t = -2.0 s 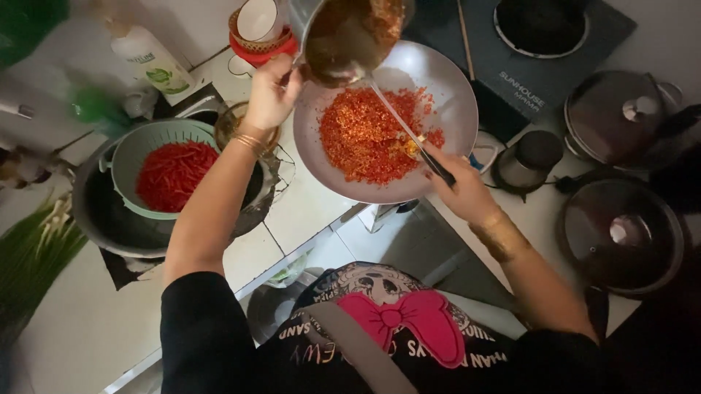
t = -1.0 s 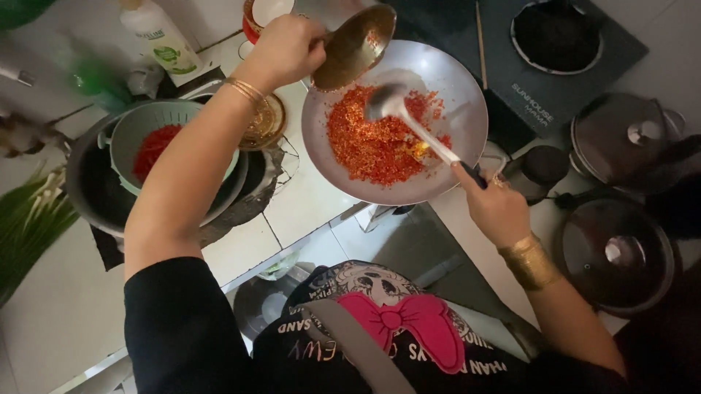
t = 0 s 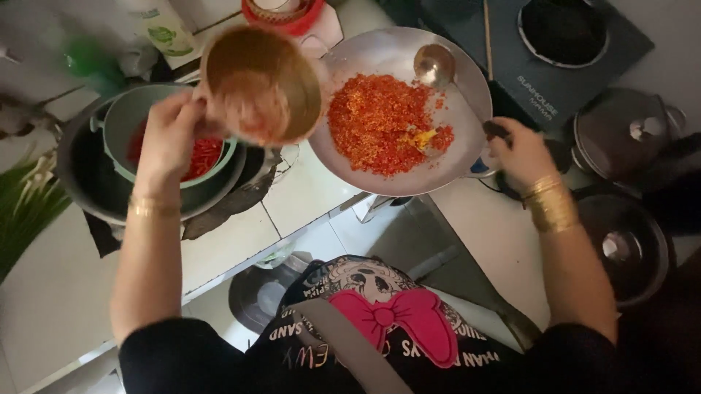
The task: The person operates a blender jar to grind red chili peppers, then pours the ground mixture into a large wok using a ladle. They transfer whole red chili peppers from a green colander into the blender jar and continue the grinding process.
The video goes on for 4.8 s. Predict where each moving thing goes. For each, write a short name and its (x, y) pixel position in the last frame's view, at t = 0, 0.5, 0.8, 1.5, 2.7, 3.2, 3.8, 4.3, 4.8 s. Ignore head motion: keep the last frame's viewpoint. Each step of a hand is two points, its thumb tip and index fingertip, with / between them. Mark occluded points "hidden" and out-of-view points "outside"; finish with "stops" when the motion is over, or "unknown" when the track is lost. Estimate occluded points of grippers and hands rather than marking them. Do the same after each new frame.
clear blender jar: (263, 85) (255, 184) (276, 186) (289, 188) stops
metal ladle with black handle: (466, 102) (464, 97) (465, 99) (479, 109) stops
yellow blender blade: (421, 138) (421, 138) (421, 138) (423, 138) (290, 187) (294, 195) stops
left hand: (201, 104)/(215, 111) (218, 214)/(229, 211) (239, 221)/(249, 221) (205, 232)/(233, 234) (168, 276)/(198, 271) (165, 255)/(197, 253) (216, 88)/(213, 41) (249, 141)/(203, 85) (222, 76)/(221, 61)
right hand: (491, 143)/(489, 123) (510, 118)/(511, 112) (492, 119)/(510, 110) (438, 132)/(442, 130) (271, 193)/(284, 189) (270, 195)/(297, 182) (295, 98)/(294, 42) (287, 121)/(289, 59) (366, 234)/(358, 207)

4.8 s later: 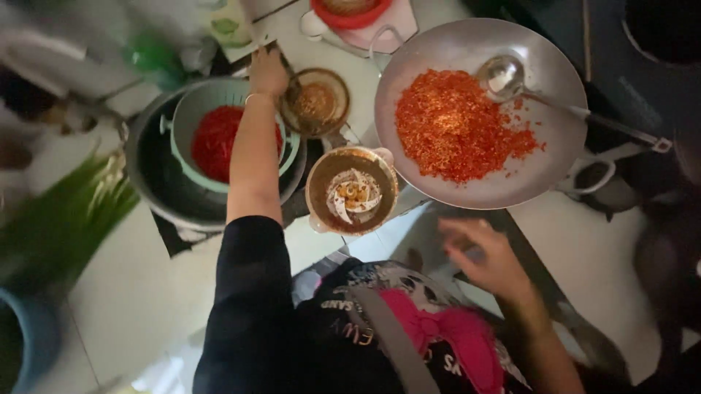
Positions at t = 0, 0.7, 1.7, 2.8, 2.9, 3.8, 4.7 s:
green colander: (221, 134) (221, 134) (189, 133) (343, 108) (343, 107) (344, 118) (352, 107)
left hand: (277, 69)/(276, 53) (166, 98)/(131, 79) (121, 163)/(111, 153) (267, 137)/(263, 131) (268, 140)/(262, 132) (289, 162)/(268, 155) (337, 201)/(327, 177)
right hand: (448, 253)/(441, 224) (507, 269)/(505, 245) (434, 228)/(418, 215) (413, 109)/(401, 105) (410, 113)/(411, 102) (409, 114)/(412, 106) (422, 107)/(420, 104)

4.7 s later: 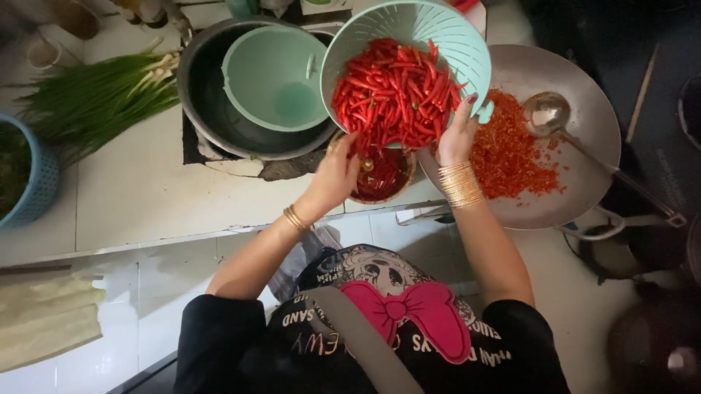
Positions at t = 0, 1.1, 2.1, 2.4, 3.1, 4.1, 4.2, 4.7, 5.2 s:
green colander: (405, 74) (401, 74) (397, 72) (394, 73) (398, 70) (422, 59) (429, 56) (456, 51) (457, 53)
left hand: (358, 158)/(357, 133) (354, 162)/(365, 145) (350, 124)/(357, 106) (357, 125)/(373, 92) (366, 107)/(383, 79) (338, 160)/(339, 153) (341, 165)/(341, 161) (344, 163)/(347, 168) (348, 162)/(351, 172)
right hand: (470, 88)/(467, 95) (464, 95)/(450, 92) (463, 83)/(456, 85) (462, 87)/(457, 89) (467, 94)/(463, 100) (479, 81)/(482, 99) (483, 87)/(483, 100) (503, 85)/(495, 95) (502, 86)/(485, 89)

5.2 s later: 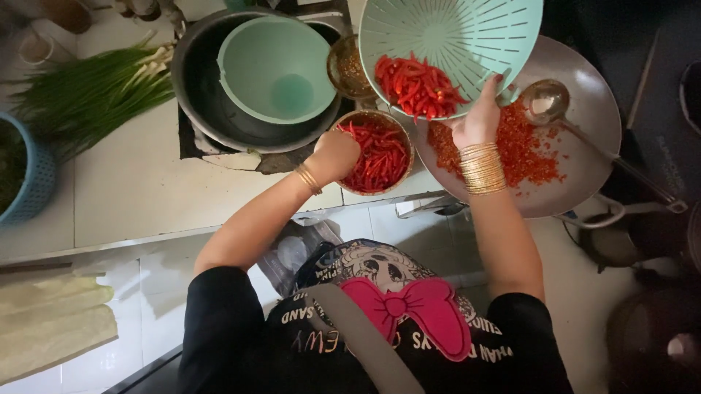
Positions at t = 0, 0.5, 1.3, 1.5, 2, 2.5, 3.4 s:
green colander: (449, 42) (449, 43) (351, 88) (307, 87) (147, 138) (121, 155) (129, 159)
left hand: (342, 155)/(345, 165) (346, 157)/(347, 167) (271, 66)/(256, 51) (242, 113)/(244, 104) (149, 201)/(135, 201) (132, 206)/(117, 216) (243, 171)/(242, 167)
right hand: (495, 74)/(479, 78) (492, 74)/(478, 75) (413, 73)/(387, 97) (376, 68)/(354, 72) (359, 172)/(361, 175) (352, 169)/(358, 173) (341, 174)/(349, 174)

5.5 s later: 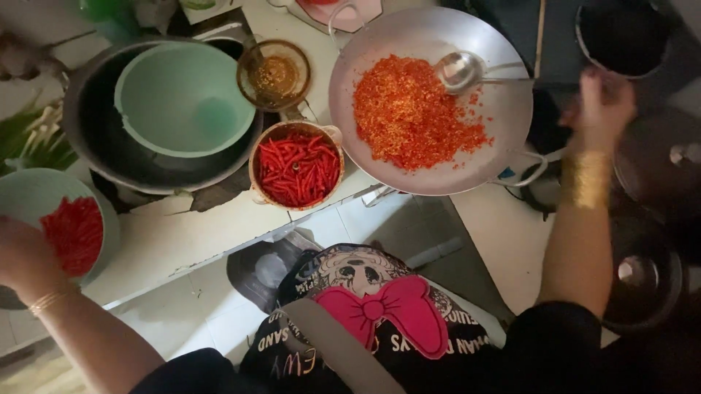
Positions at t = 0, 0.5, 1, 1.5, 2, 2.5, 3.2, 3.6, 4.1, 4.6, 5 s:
metal ladle with black handle: (517, 80) (512, 138) (449, 187) (460, 179) (451, 165) (444, 163) (356, 176) (349, 174) (399, 154) (386, 157) (394, 166)
left hand: (27, 216)/(33, 228) (156, 195)/(151, 165) (212, 169)/(206, 155) (204, 173)/(199, 160) (202, 186)/(200, 175) (213, 182)/(213, 171) (200, 202)/(198, 192) (194, 205)/(192, 197) (200, 198)/(198, 187) (206, 197)/(204, 187) (207, 196)/(204, 186)
right hand: (583, 76)/(586, 79) (534, 189)/(539, 178) (468, 235)/(469, 221) (520, 196)/(508, 193) (499, 192)/(498, 187) (501, 166)/(492, 168) (406, 243)/(392, 230) (392, 233)/(377, 226) (422, 218)/(415, 202) (399, 201)/(396, 188) (409, 213)/(405, 201)

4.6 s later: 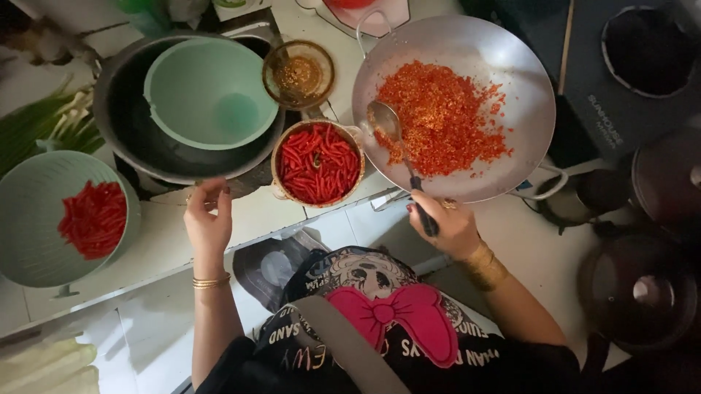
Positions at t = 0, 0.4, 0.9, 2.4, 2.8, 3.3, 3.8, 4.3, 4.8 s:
metal ladle with black handle: (407, 164) (415, 174) (446, 154) (487, 160) (488, 173) (482, 172) stops
round clear blender lid: (298, 74) (298, 74) (298, 74) (298, 74) (298, 74) (306, 79) (308, 29) (337, 122) (313, 151)
left hand: (225, 192)/(224, 182) (226, 191)/(224, 181) (229, 190)/(228, 181) (240, 132)/(239, 145) (254, 47)/(256, 63) (282, 30)/(280, 37) outside/(277, 0) (297, 111)/(305, 105) (262, 167)/(268, 162)
right hand: (417, 208)/(415, 195) (426, 220)/(423, 208) (491, 161)/(485, 163) (485, 215)/(475, 202) (483, 256)/(489, 209) (511, 318)/(524, 303) (417, 276)/(417, 270) (397, 260)/(392, 245) (391, 252)/(381, 238)

